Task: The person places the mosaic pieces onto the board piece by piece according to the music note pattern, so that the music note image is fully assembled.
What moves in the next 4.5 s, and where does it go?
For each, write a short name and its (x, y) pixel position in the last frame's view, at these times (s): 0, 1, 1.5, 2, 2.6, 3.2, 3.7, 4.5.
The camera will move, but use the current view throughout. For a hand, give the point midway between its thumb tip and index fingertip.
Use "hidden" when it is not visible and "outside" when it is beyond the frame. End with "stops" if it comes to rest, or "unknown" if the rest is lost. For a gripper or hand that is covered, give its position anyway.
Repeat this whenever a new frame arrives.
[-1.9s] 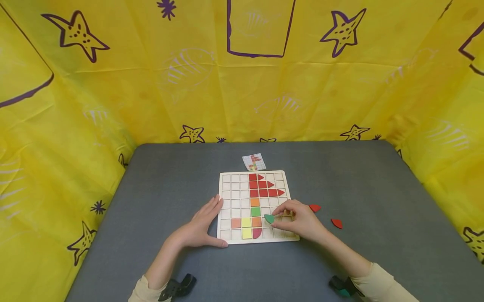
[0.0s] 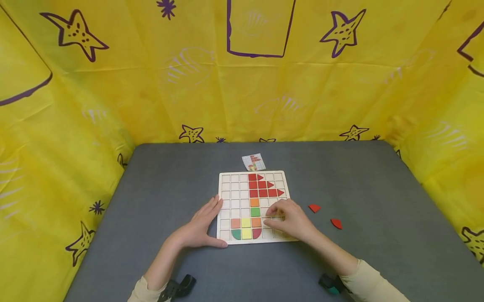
red quarter-circle mosaic piece: (336, 223) (335, 222) (335, 222) (332, 218) (323, 212) (319, 211) (319, 211) (313, 208)
right hand: (264, 222) (318, 212) (332, 223) (331, 222) (325, 212) (318, 214) (314, 214) (311, 211)

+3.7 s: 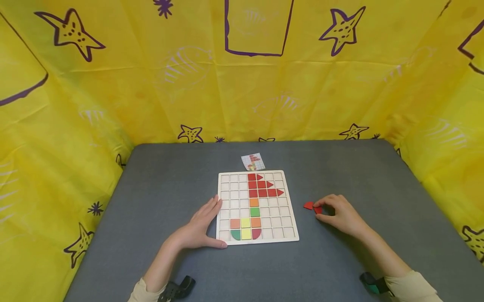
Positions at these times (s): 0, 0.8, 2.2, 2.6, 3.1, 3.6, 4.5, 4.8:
red quarter-circle mosaic piece: (318, 211) (313, 208) (245, 213) stops
red quarter-circle mosaic piece: (309, 206) (307, 205) (308, 205) (308, 205) (308, 205) (308, 205) (306, 204) (292, 201)
right hand: (314, 213) (311, 211) (242, 216) (243, 214) (277, 207) (308, 208) (308, 208) (294, 204)

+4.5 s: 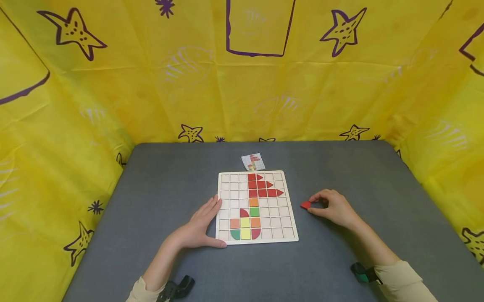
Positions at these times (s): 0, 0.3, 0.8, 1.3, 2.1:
red quarter-circle mosaic piece: (306, 205) (292, 201) (261, 204) (237, 212) (235, 213)
right hand: (307, 208) (294, 205) (261, 207) (237, 214) (233, 216)

